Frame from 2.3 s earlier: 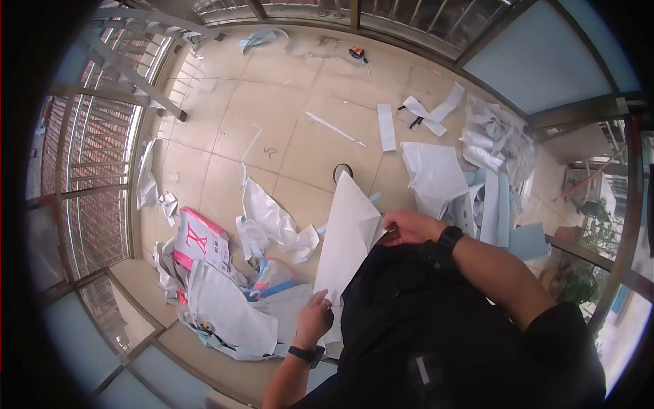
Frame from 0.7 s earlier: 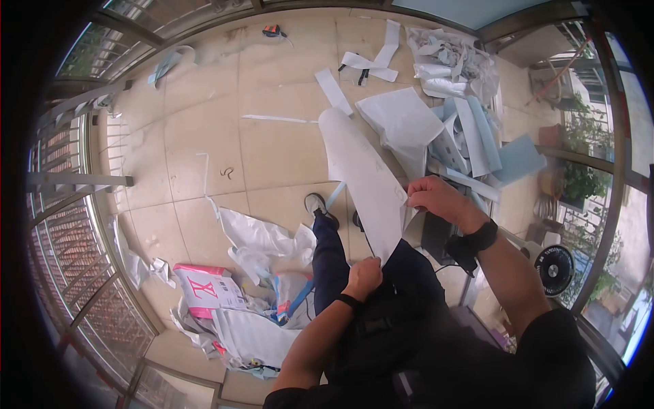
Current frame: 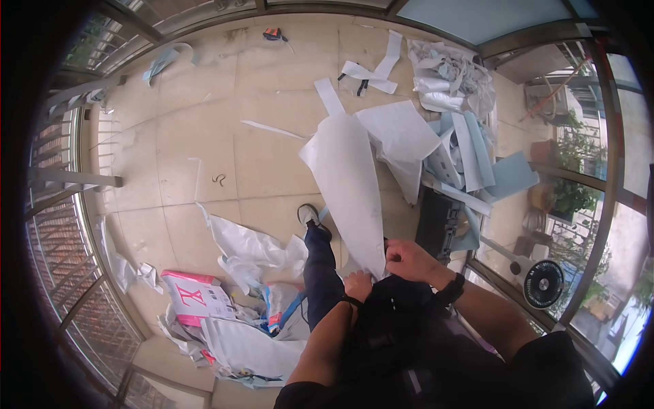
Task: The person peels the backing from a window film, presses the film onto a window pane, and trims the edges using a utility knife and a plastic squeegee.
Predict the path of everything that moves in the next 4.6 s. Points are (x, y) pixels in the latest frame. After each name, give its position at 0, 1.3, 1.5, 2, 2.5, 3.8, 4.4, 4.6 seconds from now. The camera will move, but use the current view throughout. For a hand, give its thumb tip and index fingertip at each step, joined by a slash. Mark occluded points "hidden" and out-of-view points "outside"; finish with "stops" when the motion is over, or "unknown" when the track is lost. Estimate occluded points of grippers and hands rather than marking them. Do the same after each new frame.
window film sheet with white backing: (345, 189) (465, 210) (474, 191) (455, 239) (427, 297) (361, 212) (363, 216) (362, 205)
small black hand tool: (386, 245) (484, 202) (494, 190) hidden hidden hidden hidden hidden
left hand: (368, 278)/(366, 278) (488, 266)/(474, 245) (479, 242)/(468, 218) (399, 339)/(395, 330) outside (376, 278)/(376, 279) (372, 281)/(372, 283) (375, 274)/(375, 278)
right hand: (389, 264)/(392, 262) (489, 238)/(488, 236) (490, 212)/(490, 217) (394, 313)/(394, 320) (393, 407)/(382, 403) (390, 259)/(387, 265) (383, 269)/(382, 273) (384, 266)/(383, 269)

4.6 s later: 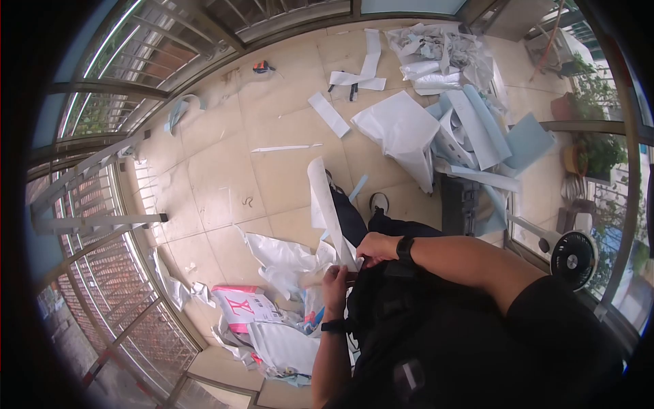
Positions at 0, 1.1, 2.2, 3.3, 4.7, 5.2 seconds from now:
window film sheet with white backing: (326, 204) (335, 218) (325, 213) (318, 216) (312, 206) (312, 208)
small black hand tool: hidden hidden (352, 226) (350, 231) (342, 236) (339, 232)
left hand: (343, 264)/(347, 268) (338, 258)/(339, 262) (342, 228)/(344, 229) (324, 226)/(328, 227) (316, 221)/(320, 221) (313, 228)/(311, 228)
right hand: (357, 257)/(358, 260) (375, 259)/(377, 259) (356, 240)/(343, 222) (355, 241)/(338, 225) (342, 249)/(329, 228) (327, 231)/(324, 222)

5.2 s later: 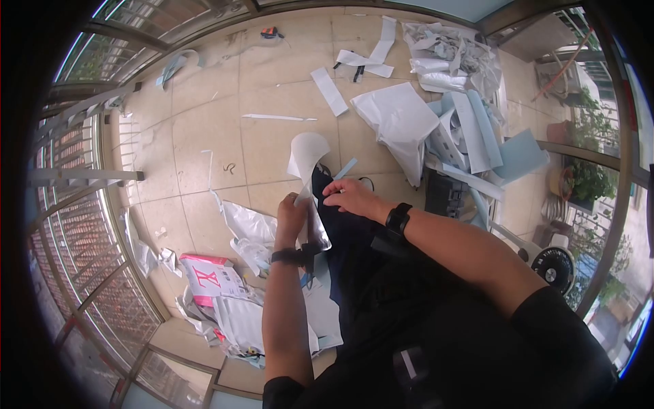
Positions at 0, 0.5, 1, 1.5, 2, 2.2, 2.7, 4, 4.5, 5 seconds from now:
window film sheet with white backing: (308, 178) (308, 187) (310, 182) (310, 182) (314, 172) (317, 171) (316, 176) (331, 193) (338, 189) (340, 181)
small black hand tool: (336, 207) (333, 203) (329, 198) (335, 197) (333, 192) hidden hidden (354, 217) (358, 214) (355, 208)
left hand: (306, 199)/(303, 200) (307, 200)/(308, 205) (314, 191)/(315, 196) (305, 190)/(308, 196) (317, 183)/(317, 185) (324, 183)/(322, 185) (313, 186)/(314, 190) (339, 213)/(333, 213) (344, 209)/(337, 210) (343, 196)/(338, 197)
right hand: (325, 204)/(322, 194) (323, 205)/(315, 189) (326, 212)/(315, 189) (332, 209)/(322, 185) (325, 205)/(316, 178) (332, 187)/(334, 183) (337, 190)/(326, 175) (348, 223)/(346, 215) (351, 216)/(352, 211) (353, 213)/(350, 201)

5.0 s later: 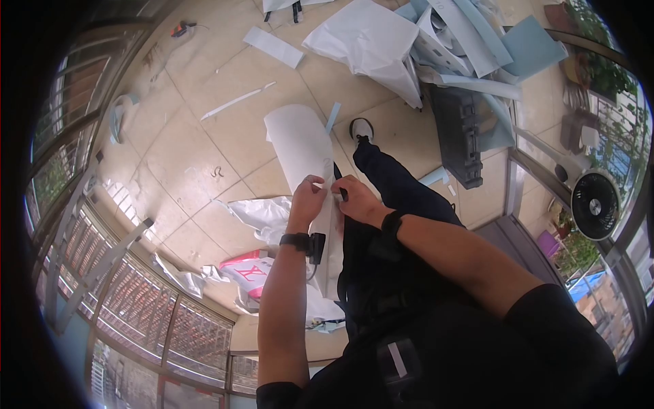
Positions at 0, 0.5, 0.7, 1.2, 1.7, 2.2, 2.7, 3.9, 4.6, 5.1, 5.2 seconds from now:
window film sheet with white backing: (313, 169) (316, 172) (316, 170) (316, 171) (316, 166) (316, 165) (312, 157) (312, 143) (312, 138) (318, 164) (321, 168)
small black hand tool: (343, 194) (347, 194) (347, 191) (347, 183) (348, 182) (346, 184) (346, 183) (339, 166) (337, 161) (347, 187) (350, 191)
left hand: (324, 186)/(320, 186) (323, 186)/(318, 187) (330, 185)/(327, 185) (325, 186)/(323, 190) (328, 183)/(323, 184) (321, 179)/(318, 182) (320, 169)/(317, 171) (323, 155)/(320, 157) (320, 150)/(317, 147) (332, 186)/(329, 187) (333, 191)/(330, 191)
right hand: (343, 202)/(334, 188) (344, 203)/(340, 188) (343, 194)/(343, 185) (345, 192)/(338, 182) (345, 195)/(339, 178) (340, 197)/(336, 181) (343, 194)/(333, 176) (339, 174)/(327, 158) (334, 169)/(325, 160) (343, 199)/(343, 196) (345, 202)/(345, 201)

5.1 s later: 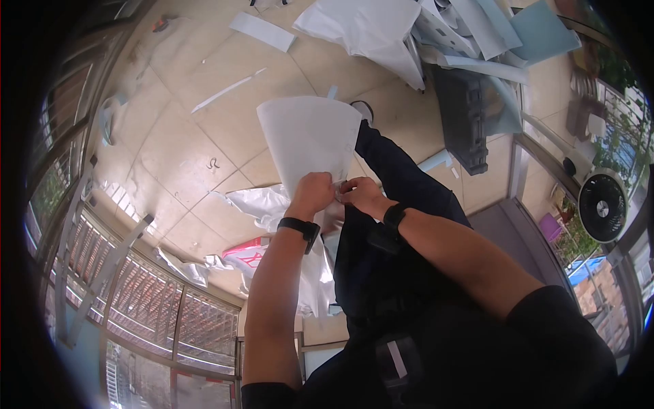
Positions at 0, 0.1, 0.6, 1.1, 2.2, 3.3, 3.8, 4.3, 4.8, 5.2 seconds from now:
window film sheet with white backing: (314, 162) (317, 166) (322, 165) (325, 151) (314, 171) (332, 151) (343, 140) (342, 135) (347, 130) (345, 128)
small black hand tool: (345, 185) (349, 189) (353, 188) hidden (334, 202) (345, 164) (355, 157) (352, 146) (360, 140) (356, 138)
left hand: (330, 186)/(326, 186) (331, 189)/(328, 189) (342, 190)/(347, 179) (328, 176)/(337, 164) (320, 200)/(315, 199) (333, 175)/(330, 169) (337, 159)/(335, 157) (335, 149)/(332, 151) (350, 147)/(344, 149) (338, 147)/(333, 150)
right hand: (341, 199)/(342, 195) (344, 202)/(344, 199) (344, 206)/(344, 202) (341, 188)/(341, 184) (324, 216)/(323, 219) (338, 194)/(329, 183) (347, 193)/(337, 168) (350, 188)/(349, 157) (356, 159)/(356, 150) (362, 160)/(353, 149)

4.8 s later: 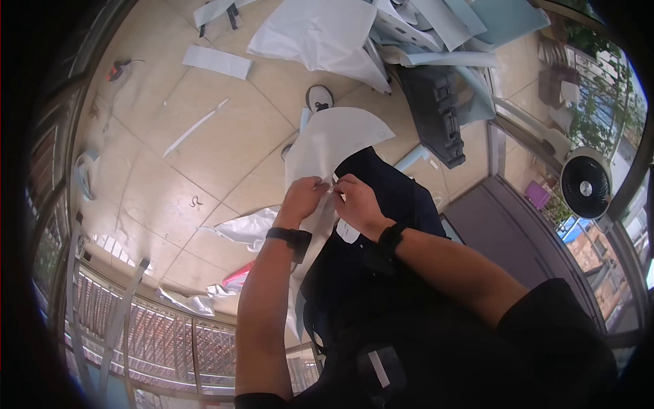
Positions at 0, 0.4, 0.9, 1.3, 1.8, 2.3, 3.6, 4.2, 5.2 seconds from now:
window film sheet with white backing: (321, 169) (319, 166) (328, 159) (332, 162) (340, 155) (339, 159) (345, 166) (350, 162) (366, 146)
left hand: (326, 185)/(321, 185) (315, 187)/(311, 188) (325, 178)/(323, 176) (321, 173)/(324, 165) (341, 177)/(347, 167) (340, 181)/(340, 176) (343, 179)/(347, 176) (360, 182)/(360, 178) (369, 167)/(369, 159)
right hand: (334, 200)/(333, 189) (341, 198)/(330, 189) (346, 202)/(330, 184) (348, 204)/(333, 185) (351, 193)/(346, 178) (353, 197)/(345, 194) (366, 203)/(357, 193) (378, 199)/(363, 188) (383, 185)/(377, 177)

